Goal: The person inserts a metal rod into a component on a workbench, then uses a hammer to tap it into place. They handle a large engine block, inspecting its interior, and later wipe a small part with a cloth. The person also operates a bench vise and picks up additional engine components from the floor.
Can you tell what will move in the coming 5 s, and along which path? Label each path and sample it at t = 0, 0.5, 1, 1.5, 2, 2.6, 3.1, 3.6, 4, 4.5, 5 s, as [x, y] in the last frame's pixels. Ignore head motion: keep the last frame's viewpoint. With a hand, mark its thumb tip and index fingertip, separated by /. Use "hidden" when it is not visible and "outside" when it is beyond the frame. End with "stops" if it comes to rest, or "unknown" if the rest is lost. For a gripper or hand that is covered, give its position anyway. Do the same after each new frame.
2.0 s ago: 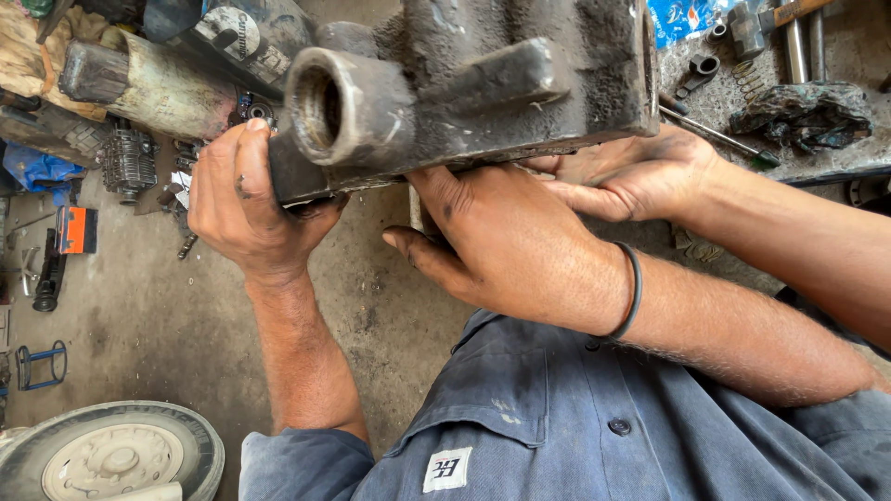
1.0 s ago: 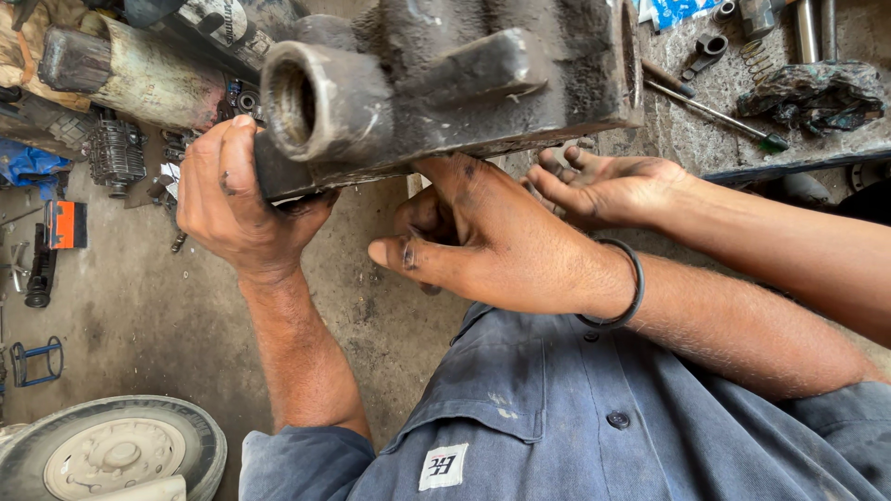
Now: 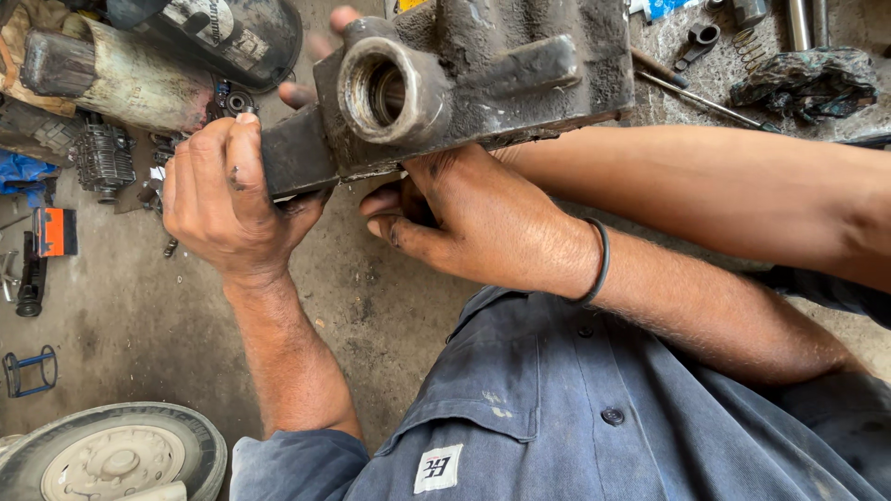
large dark metal gear housing: [452, 84] [514, 33] outside outside [700, 18] outside outside stops
left hand: [307, 147]/[247, 118] [385, 114]/[325, 52] [517, 70]/outside [571, 89]/[534, 17] [592, 107]/[571, 43] [734, 29]/outside [544, 183]/[515, 158] unknown
right hand: [393, 227]/[378, 158] [421, 175]/[439, 72] [534, 112]/[572, 7] [535, 90]/[545, 126] [581, 83]/[583, 134] [865, 10]/[835, 13] [674, 232]/[668, 232] [565, 283]/[569, 286] [617, 286]/[632, 285] [668, 409]/[666, 421] [659, 339]/[660, 346]

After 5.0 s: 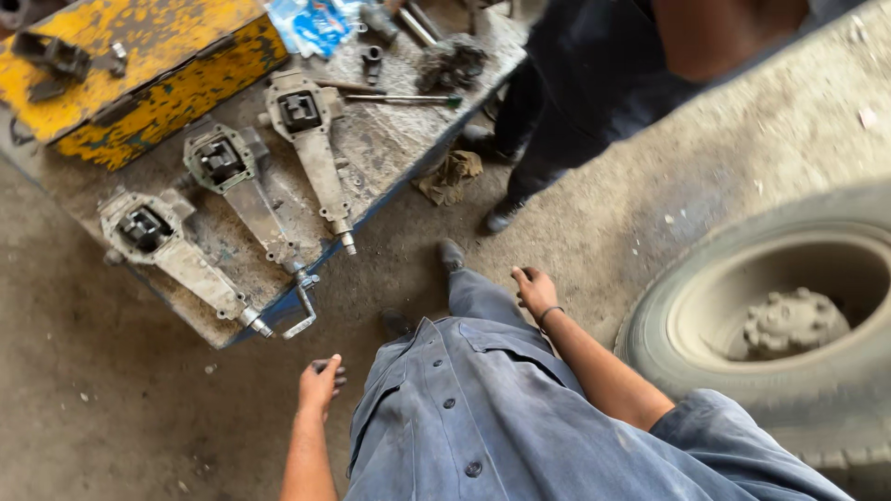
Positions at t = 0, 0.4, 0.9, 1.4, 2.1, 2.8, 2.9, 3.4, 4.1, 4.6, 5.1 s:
dirty crumpled cloth rag: [451, 64] [451, 64] [451, 64] [463, 65] [373, 190] [247, 290] [255, 299] [275, 335] outside outside outside
left hand: [340, 351]/[340, 360] [359, 398]/[367, 404] [459, 430]/[470, 437] [420, 417]/[429, 420] [310, 272]/[323, 270] [242, 272]/[244, 269] [248, 281]/[247, 277] [271, 327]/[271, 320] outside/[205, 494] outside outside
right hand: [512, 268]/[514, 274] [467, 182]/[475, 170] [456, 77]/[465, 37] [510, 57]/[513, 55] [393, 160]/[381, 139] [326, 332]/[304, 309] [333, 347]/[304, 321] [341, 364]/[302, 341] [329, 458]/[311, 453] outside outside

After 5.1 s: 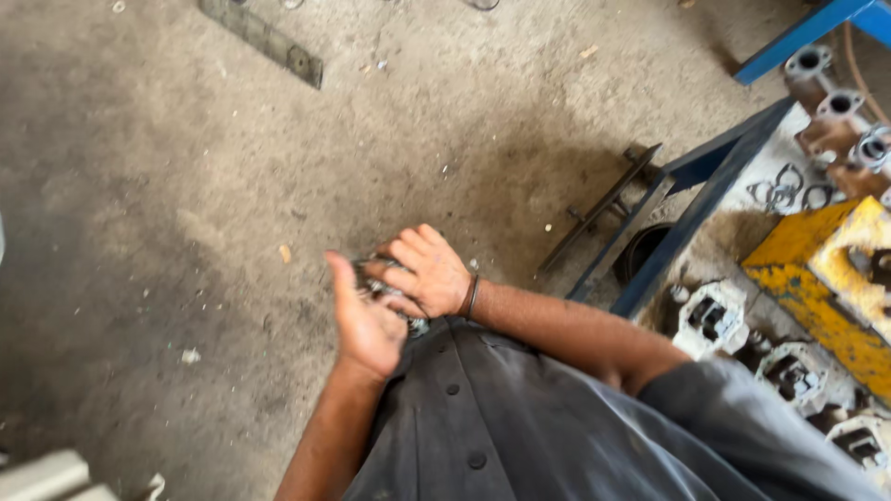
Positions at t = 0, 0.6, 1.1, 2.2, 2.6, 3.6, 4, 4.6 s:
dirty crumpled cloth rag: [383, 285] [459, 91] outside outside outside outside outside outside
left hand: [329, 264]/[383, 258] [445, 47]/[472, 72] outside outside outside outside outside outside
right hand: [380, 303]/[366, 266] [456, 39]/[457, 74] outside outside outside outside outside outside

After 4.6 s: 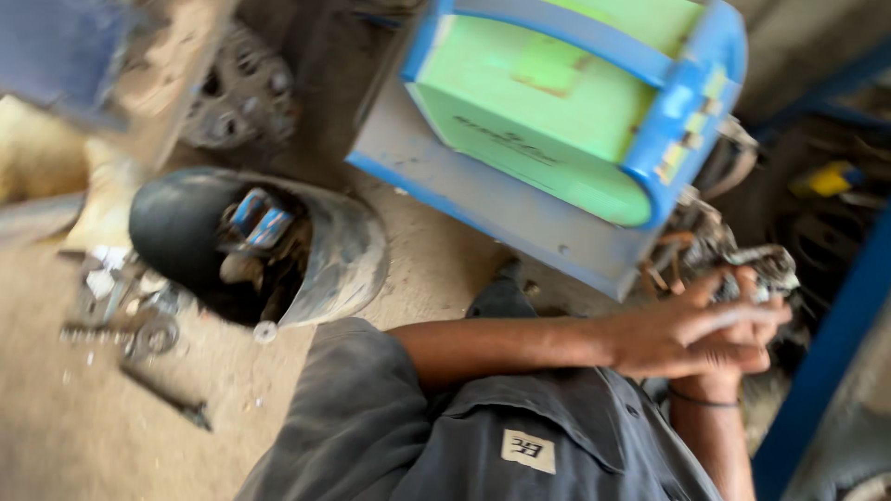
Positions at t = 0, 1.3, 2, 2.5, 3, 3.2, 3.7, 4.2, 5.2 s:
dirty crumpled cloth rag: [752, 274] [652, 235] [665, 289] [668, 404] outside outside outside outside outside
left hand: [742, 360]/[778, 313] [583, 85]/[703, 157] [590, 144]/[679, 221] [697, 320]/[753, 403] outside outside outside outside outside
right hand: [745, 297]/[733, 267] [640, 256]/[659, 214] [667, 294]/[666, 279] [625, 379]/[685, 394] outside outside outside outside outside

